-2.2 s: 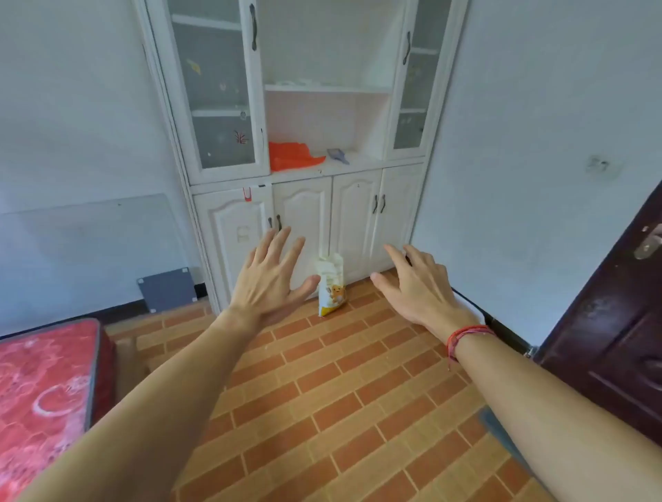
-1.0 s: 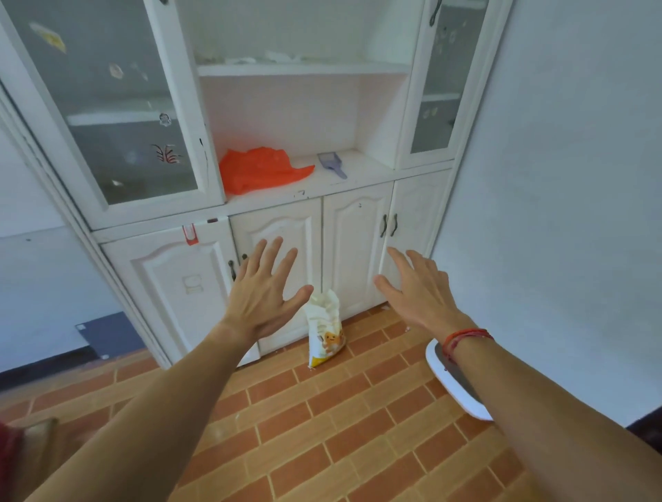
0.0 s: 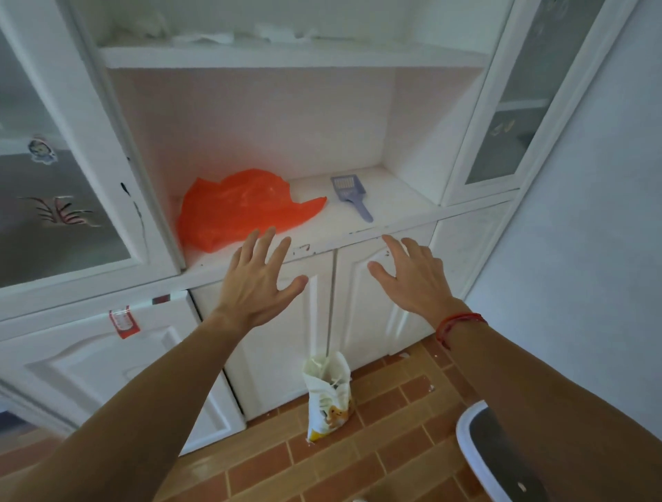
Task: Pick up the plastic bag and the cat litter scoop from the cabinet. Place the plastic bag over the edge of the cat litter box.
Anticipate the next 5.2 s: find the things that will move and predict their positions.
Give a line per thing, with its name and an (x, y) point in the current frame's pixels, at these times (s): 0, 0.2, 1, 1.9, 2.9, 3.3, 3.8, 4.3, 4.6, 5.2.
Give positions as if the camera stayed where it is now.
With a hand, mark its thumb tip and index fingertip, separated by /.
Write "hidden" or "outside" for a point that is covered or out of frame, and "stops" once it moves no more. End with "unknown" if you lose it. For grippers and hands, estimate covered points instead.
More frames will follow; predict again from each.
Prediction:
orange-red plastic bag: (240, 209) (240, 209) (240, 209) (248, 204) (290, 180) (349, 174) (422, 218) (524, 296) (558, 329) (568, 348)
gray-purple cat litter scoop: (351, 191) (351, 191) (351, 191) (350, 193) (374, 166) (432, 174) (540, 252) outside outside outside
left hand: (303, 277)/(285, 241) (306, 247)/(287, 218) (284, 205)/(258, 175) (273, 217)/(249, 197) (294, 182)/(290, 182) (352, 180)/(348, 178) (422, 230)/(417, 224) (518, 305)/(509, 299) (550, 336)/(543, 332) (562, 355)/(553, 348)
right hand: (373, 261)/(388, 234) (367, 231)/(378, 209) (325, 188)/(331, 173) (351, 202)/(368, 198) (386, 177)/(393, 181) (448, 186)/(453, 191) (552, 277)/(558, 284) outside outside outside

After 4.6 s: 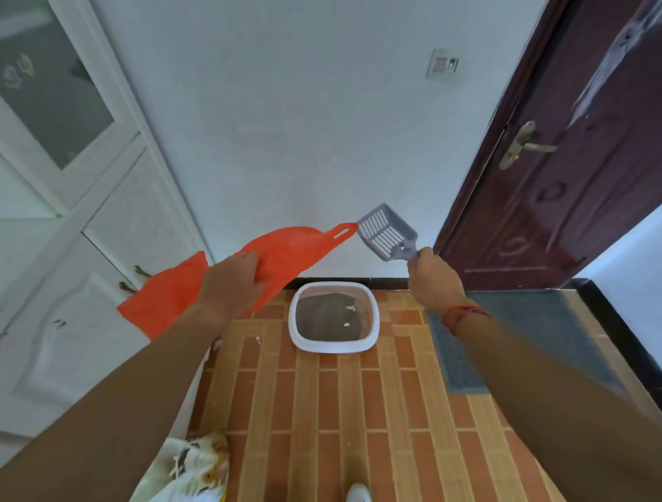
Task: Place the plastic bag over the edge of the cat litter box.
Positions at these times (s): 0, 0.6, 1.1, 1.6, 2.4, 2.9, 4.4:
orange-red plastic bag: (259, 267) (279, 264) (273, 235) (272, 235) (261, 298) (260, 319) (275, 315)
gray-purple cat litter scoop: (389, 235) (402, 231) (372, 212) (357, 213) (307, 265) (289, 287) (285, 286)
left hand: (262, 273)/(255, 275) (283, 270)/(276, 270) (275, 241)/(269, 242) (275, 240)/(269, 241) (262, 309)/(261, 304) (264, 324)/(260, 324) (283, 315)/(277, 315)
right hand: (412, 261)/(418, 264) (425, 252)/(430, 257) (390, 228)/(395, 233) (370, 226)/(377, 230) (321, 275)/(322, 275) (298, 296)/(300, 295) (282, 304)/(287, 305)

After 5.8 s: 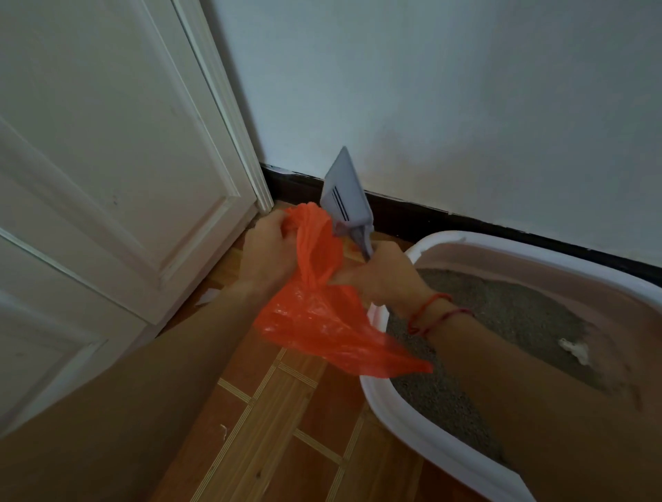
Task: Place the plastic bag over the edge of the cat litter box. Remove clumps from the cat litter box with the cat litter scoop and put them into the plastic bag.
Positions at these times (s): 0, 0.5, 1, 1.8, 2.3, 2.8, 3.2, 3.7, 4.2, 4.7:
orange-red plastic bag: (321, 305) (308, 339) (298, 338) (291, 301) (279, 308) (284, 277) (317, 294) (311, 328) (325, 336) (317, 337)
gray-purple cat litter scoop: (348, 200) (352, 196) (355, 193) (341, 210) (372, 196) (400, 182) (383, 163) (360, 286) (389, 269) (504, 243)
left hand: (295, 224)/(301, 230) (292, 270)/(296, 270) (288, 296)/(293, 288) (277, 244)/(272, 259) (259, 222)/(258, 240) (214, 266)/(208, 270) (284, 257)/(271, 269) (287, 251)/(276, 266) (317, 281)/(307, 281) (303, 304)/(290, 304)

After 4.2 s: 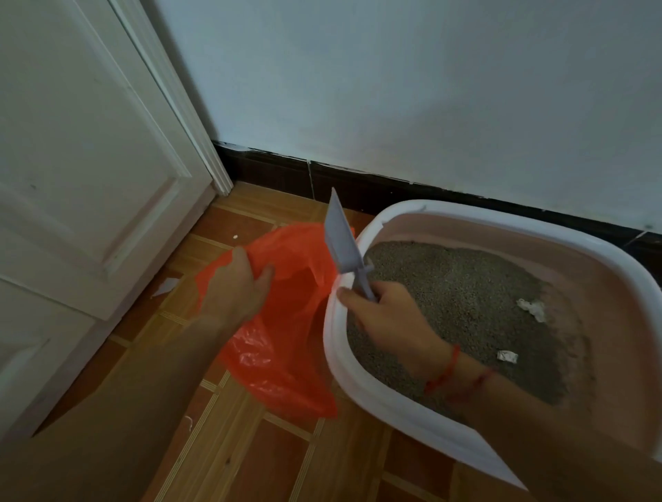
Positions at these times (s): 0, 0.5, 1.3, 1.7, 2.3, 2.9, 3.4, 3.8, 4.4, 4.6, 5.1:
orange-red plastic bag: (284, 316) (280, 319) (286, 315) (286, 318) (288, 316) (289, 311) (283, 313) (280, 316) (273, 316) (275, 314) (262, 315)
gray-purple cat litter scoop: (342, 240) (458, 207) (479, 293) (450, 308) (408, 317) (386, 326) (413, 291) (437, 276) (423, 284) (397, 295) (305, 282)
left hand: (273, 259)/(262, 261) (263, 286)/(250, 287) (272, 275)/(265, 278) (271, 276)/(266, 282) (275, 276)/(269, 284) (283, 274)/(278, 280) (270, 274)/(268, 276) (268, 273)/(264, 276) (265, 270)/(259, 273) (267, 268)/(262, 269) (250, 264)/(244, 273)
right hand: (338, 290)/(352, 313) (470, 244)/(471, 244) (527, 280)/(521, 277) (480, 298)/(485, 292) (439, 315)/(438, 307) (411, 334)/(406, 322) (452, 311)/(445, 298) (477, 303)/(467, 287) (470, 304)/(458, 287) (447, 306)/(431, 292) (346, 282)/(349, 272)

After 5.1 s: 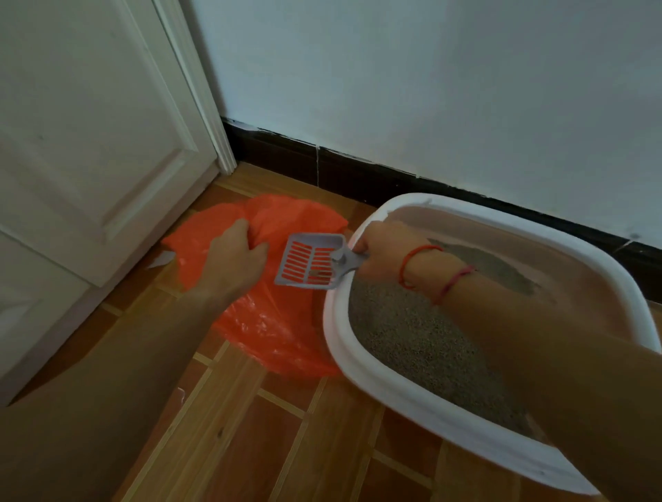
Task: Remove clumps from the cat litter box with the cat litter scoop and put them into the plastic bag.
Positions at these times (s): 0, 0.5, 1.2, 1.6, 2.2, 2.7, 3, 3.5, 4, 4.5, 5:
orange-red plastic bag: (269, 290) (251, 307) (281, 297) (287, 300) (299, 301) (298, 302) (299, 301) (295, 301) stops
gray-purple cat litter scoop: (313, 261) (279, 280) (312, 260) (397, 248) (489, 328) (517, 396) (476, 384) (418, 348) (429, 305) (431, 287) (437, 282)
left hand: (261, 238)/(254, 246) (251, 229)/(251, 247) (263, 230)/(265, 241) (280, 245)/(276, 258) (305, 255)/(299, 270) (305, 258)/(301, 272) (308, 258)/(304, 271) (302, 255)/(296, 273) (296, 256)/(292, 271) stops
right hand: (354, 264)/(356, 255) (297, 282)/(305, 276) (361, 260)/(363, 254) (444, 245)/(435, 238) (516, 311)/(542, 321) (532, 375)/(559, 389) (487, 383)/(507, 386) (439, 346)/(449, 353) (469, 323)/(471, 339) (476, 306)/(470, 319) (480, 301)/(479, 318)

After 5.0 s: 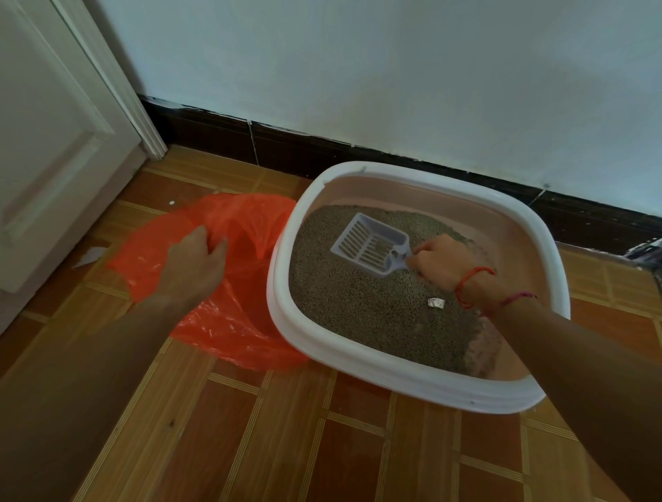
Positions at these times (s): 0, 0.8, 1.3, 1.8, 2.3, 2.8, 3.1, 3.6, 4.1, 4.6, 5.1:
orange-red plastic bag: (228, 282) (214, 282) (195, 295) (200, 288) (207, 281) (234, 278) stops
gray-purple cat litter scoop: (372, 245) (286, 255) (215, 259) (217, 242) (249, 231) (413, 237) (462, 269) (483, 294) (436, 305) (376, 301) (373, 241)
small white clump: (437, 303) (437, 303) (437, 303) (437, 303) (437, 303) (437, 303) (437, 303) (437, 303) (413, 316) (360, 317) (361, 257)
left hand: (225, 233)/(226, 247) (207, 225)/(207, 238) (183, 222)/(188, 235) (188, 231)/(193, 246) (184, 221)/(191, 229) (229, 234)/(224, 251) (234, 232)/(233, 248) (237, 237)/(236, 252) (237, 237)/(237, 251) (233, 238)/(231, 255) (232, 237)/(229, 254)
right hand: (412, 258)/(413, 274) (330, 245)/(328, 258) (242, 243)/(253, 244) (254, 241)/(249, 239) (285, 223)/(294, 221) (443, 234)/(453, 227) (485, 254)/(497, 248) (498, 290)/(507, 279) (450, 294)/(469, 300) (399, 297)/(410, 303) (419, 256)/(417, 266)

